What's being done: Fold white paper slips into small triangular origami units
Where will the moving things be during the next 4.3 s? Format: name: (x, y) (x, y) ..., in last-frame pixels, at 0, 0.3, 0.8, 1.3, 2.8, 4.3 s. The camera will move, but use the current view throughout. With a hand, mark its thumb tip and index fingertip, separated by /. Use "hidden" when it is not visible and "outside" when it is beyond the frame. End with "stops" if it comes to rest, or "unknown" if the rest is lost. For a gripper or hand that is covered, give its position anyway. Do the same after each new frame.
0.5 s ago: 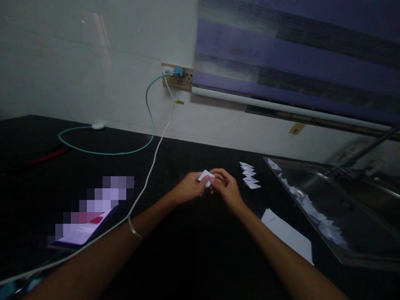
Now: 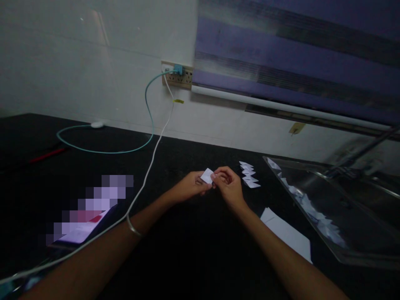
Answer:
left hand: (214, 187)/(213, 185) (213, 182)/(209, 169) (210, 174)/(209, 175) (209, 173)/(207, 175) (207, 168)/(208, 172) (208, 169)/(209, 180)

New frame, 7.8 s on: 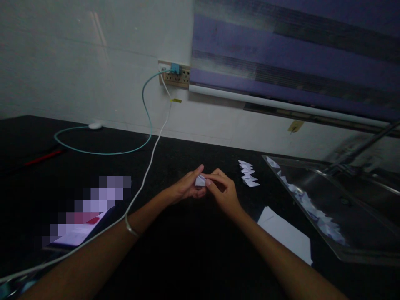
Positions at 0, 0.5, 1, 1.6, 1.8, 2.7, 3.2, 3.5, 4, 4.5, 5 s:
folded white paper origami unit: (200, 181) (202, 182) (203, 181) (208, 178) (213, 175) (208, 178) stops
left hand: (203, 165)/(207, 186) (204, 167)/(208, 187) (205, 166)/(209, 186) (203, 163)/(211, 180) (210, 171)/(205, 172) (205, 182)/(203, 187) (208, 170)/(208, 189) (211, 174)/(210, 187) (209, 175)/(210, 190) (209, 175)/(205, 185) (210, 175)/(206, 180)
right hand: (206, 181)/(201, 176) (209, 181)/(202, 177) (208, 180)/(205, 179) (211, 178)/(208, 177) (214, 176)/(215, 174) (208, 180)/(211, 176) (210, 177)/(209, 176) (212, 177)/(211, 174) (210, 176)/(210, 179) stops

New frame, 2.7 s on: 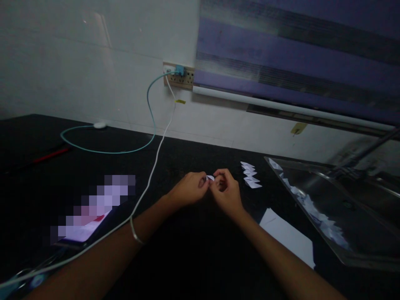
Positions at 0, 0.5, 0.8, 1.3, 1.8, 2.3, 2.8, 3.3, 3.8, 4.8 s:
folded white paper origami unit: (210, 178) (210, 178) (210, 177) (211, 181) (210, 182) (210, 181) (214, 174) (206, 172) (207, 172) (203, 173)
left hand: (208, 182)/(205, 188) (210, 171)/(210, 190) (213, 175)/(212, 188) (212, 176)/(212, 191) (212, 176)/(207, 185) (213, 176)/(209, 180) (211, 171)/(206, 175) (204, 163)/(201, 167) (208, 167)/(208, 178) (205, 165)/(205, 187)
right hand: (211, 181)/(213, 177) (213, 178)/(212, 177) (215, 178)/(214, 175) (212, 176)/(213, 180) (211, 177)/(212, 180) (212, 176)/(213, 181) (218, 170)/(218, 175) (211, 175)/(212, 181) (210, 180)/(210, 183) (207, 183)/(202, 175)

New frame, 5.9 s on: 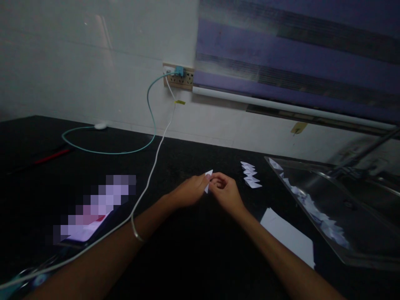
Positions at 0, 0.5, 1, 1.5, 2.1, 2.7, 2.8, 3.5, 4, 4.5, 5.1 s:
folded white paper origami unit: (208, 179) (209, 179) (208, 180) (210, 180) (206, 177) (208, 180) (209, 180) (213, 177) (252, 170) (252, 190) (257, 192)
right hand: (206, 184)/(209, 182) (206, 182)/(208, 185) (213, 174)/(210, 175) (213, 173)/(213, 174) (210, 178)/(214, 176) (207, 184)/(209, 181) (206, 185)/(208, 182) (213, 179)/(212, 180) (257, 172)/(251, 170) (258, 193)/(250, 192) (262, 186)/(255, 182)

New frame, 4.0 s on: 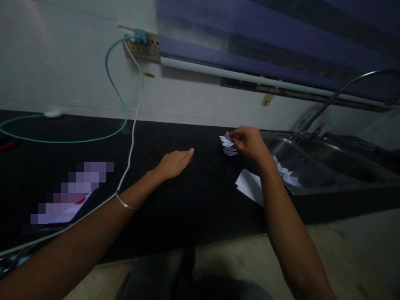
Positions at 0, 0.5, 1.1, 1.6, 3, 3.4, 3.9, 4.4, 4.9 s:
folded white paper origami unit: (227, 138) (230, 157) (234, 157) stops
white paper slip: hidden hidden hidden (248, 184) (253, 178) (195, 153) (196, 154) (190, 155) (190, 153)
left hand: (192, 153)/(188, 163) (193, 151)/(187, 165) (191, 150)/(186, 165) (193, 152)/(188, 166) (193, 153)/(189, 166) (182, 137)/(191, 150) (193, 147)/(195, 154) (176, 133)/(192, 159) (193, 147)/(197, 156)
right hand: (232, 139)/(227, 139) (235, 159)/(229, 160) (237, 152)/(232, 150) (247, 179)/(258, 185) (274, 182)/(261, 185) (204, 148)/(203, 150) (197, 146)/(197, 146) (194, 149)/(194, 151) (200, 142)/(196, 144)

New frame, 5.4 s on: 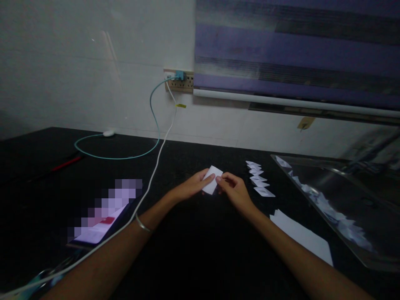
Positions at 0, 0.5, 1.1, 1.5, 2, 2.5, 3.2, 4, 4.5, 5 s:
left hand: (217, 176)/(218, 180) (219, 182)/(220, 183) (219, 183)/(219, 187) (219, 183)/(219, 187) (218, 180)/(216, 184) (217, 180)/(216, 184) (217, 179)/(214, 186) (217, 178)/(214, 184) (217, 177)/(215, 184) (214, 175)/(206, 189)
right hand: (217, 177)/(219, 183) (217, 177)/(220, 185) (217, 180)/(220, 185) (217, 180)/(221, 185) (217, 179)/(219, 185) (216, 180)/(216, 189) (217, 179)/(218, 189) (215, 182)/(216, 192) (215, 182)/(216, 192) (216, 181)/(219, 192)

